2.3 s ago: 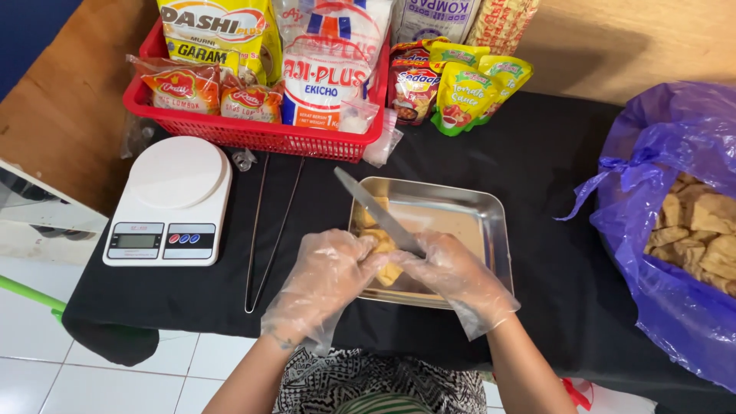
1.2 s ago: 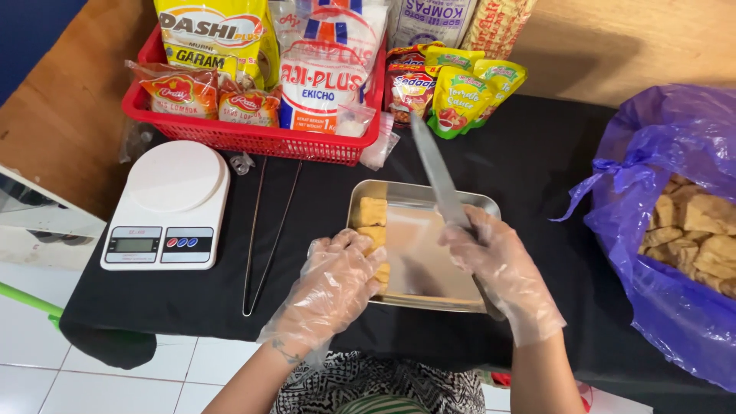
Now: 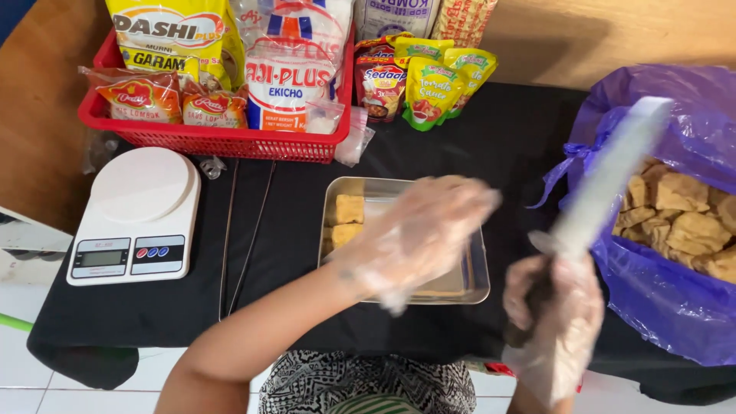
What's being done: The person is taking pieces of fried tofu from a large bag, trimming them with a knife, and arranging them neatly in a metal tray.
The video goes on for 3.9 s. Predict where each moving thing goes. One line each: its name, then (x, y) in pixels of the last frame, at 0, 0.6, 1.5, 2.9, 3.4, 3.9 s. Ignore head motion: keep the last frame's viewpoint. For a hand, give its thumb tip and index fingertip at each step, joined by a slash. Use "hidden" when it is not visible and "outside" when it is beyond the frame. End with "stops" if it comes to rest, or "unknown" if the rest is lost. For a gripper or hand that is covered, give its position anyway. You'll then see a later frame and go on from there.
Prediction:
kitchen knife with black handle: (584, 221) outside outside (487, 222) (440, 233) (432, 250)
fried tofu piece: hidden hidden hidden (432, 186) (399, 186) (394, 191)
left hand: (476, 215)/(489, 218) (654, 200)/(655, 210) (667, 189)/(663, 192) (433, 186)/(434, 160) (392, 185)/(398, 158) (385, 187)/(392, 164)
right hand: (562, 260)/(540, 240) (727, 338)/(688, 326) (735, 332)/(683, 320) (480, 260)/(464, 253) (438, 272)/(428, 258) (450, 283)/(412, 275)

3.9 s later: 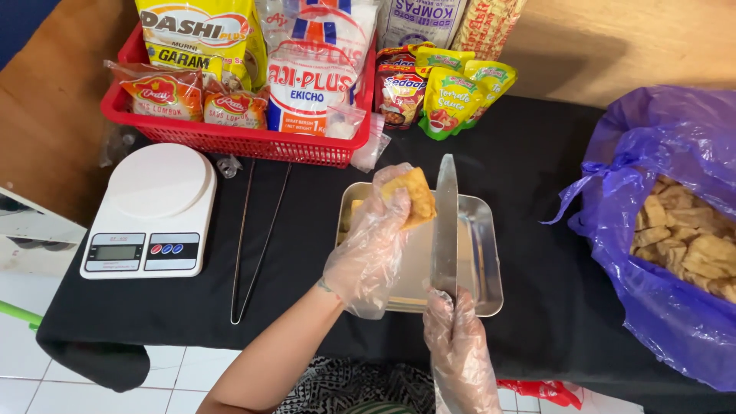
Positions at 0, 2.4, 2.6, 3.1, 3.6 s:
kitchen knife with black handle: (444, 259) (450, 236) (509, 204) (442, 223) (410, 243)
fried tofu piece: (411, 198) (420, 212) (436, 214) (418, 277) (396, 290)
left hand: (403, 194)/(409, 171) (425, 217)/(433, 173) (442, 226)/(436, 189) (317, 143)/(319, 141) (313, 146)/(315, 148)
right hand: (462, 293)/(422, 283) (444, 276)/(439, 267) (443, 246)/(467, 224) (426, 280)/(434, 256) (405, 281)/(405, 274)

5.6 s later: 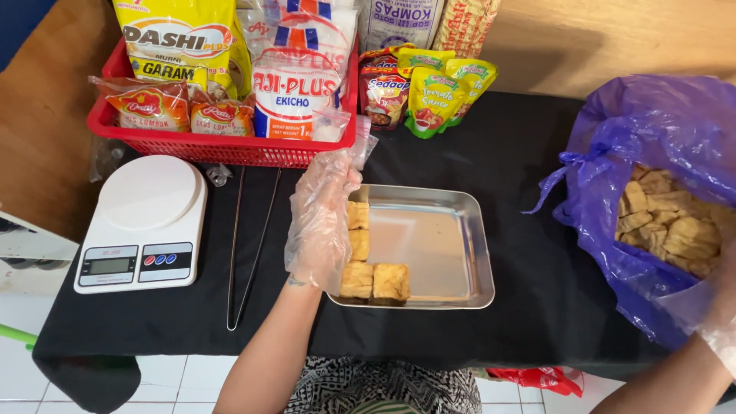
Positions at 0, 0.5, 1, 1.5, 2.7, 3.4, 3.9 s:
kitchen knife with black handle: hidden (680, 192) (491, 171) (437, 211) (416, 237) (402, 227) (420, 221)
fried tofu piece: hidden (585, 218) (433, 202) (383, 174) (395, 190) (390, 186) (405, 192)
left hand: (348, 156)/(349, 158) (402, 211)/(403, 174) (437, 232)/(431, 183) (376, 174)/(376, 145) (396, 192)/(397, 158) (408, 200)/(400, 159) (395, 198)/(412, 170)

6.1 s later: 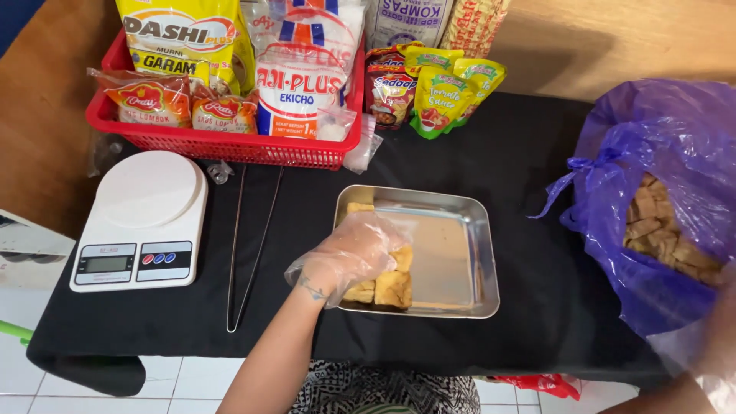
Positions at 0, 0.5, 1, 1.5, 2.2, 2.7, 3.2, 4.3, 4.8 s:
kitchen knife with black handle: hidden hidden hidden (501, 176) (426, 220) (421, 228) (443, 185) (416, 201) (409, 224)
fried tofu piece: hidden hidden (680, 262) (424, 209) (388, 176) (392, 179) (414, 198) (407, 191) (396, 189)
left hand: (402, 264)/(407, 245) (390, 206)/(403, 200) (414, 212)/(408, 180) (425, 222)/(428, 194) (383, 179)/(377, 145) (389, 186)/(386, 150) (412, 206)/(409, 164) (413, 205)/(410, 163) (396, 194)/(396, 156)

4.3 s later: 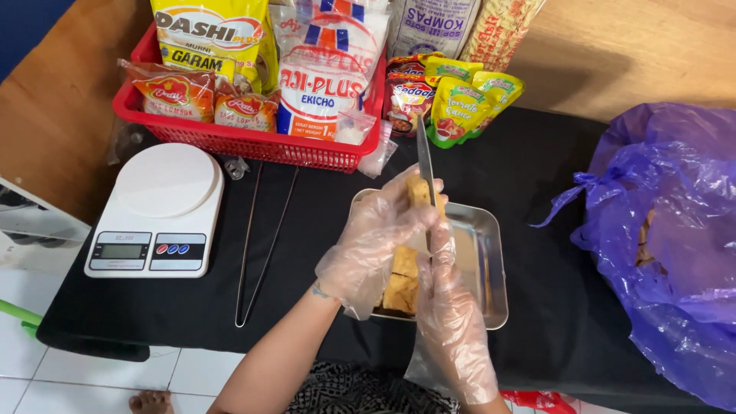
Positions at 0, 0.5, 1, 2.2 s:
kitchen knife with black handle: (434, 207) (423, 230) (433, 233) (414, 190)
fried tofu piece: (425, 197) (415, 194) (417, 198) (410, 231)
left hand: (432, 211)/(429, 170) (415, 199)/(416, 161) (407, 203)/(426, 167) (328, 153)/(332, 153)
right hand: (438, 272)/(427, 233) (459, 279)/(452, 271) (425, 284)/(459, 230) (410, 231)/(414, 219)

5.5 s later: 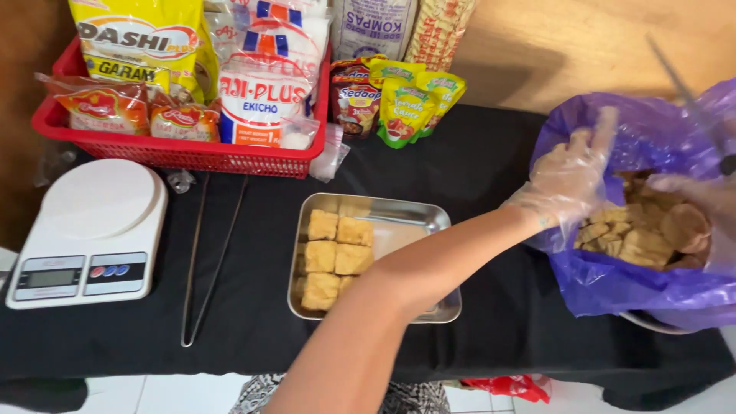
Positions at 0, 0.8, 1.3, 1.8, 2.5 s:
kitchen knife with black handle: (704, 118) (685, 114) (670, 110) (671, 100) hidden
left hand: (600, 185)/(606, 110) (573, 123)/(602, 113) (571, 132)/(623, 114) (608, 141)/(614, 136) (599, 99)/(562, 121)
right hand: (645, 178)/(691, 122) (714, 137)/(707, 136) (639, 148)/(638, 115) (670, 124)/(669, 135) (715, 117)/(670, 122)

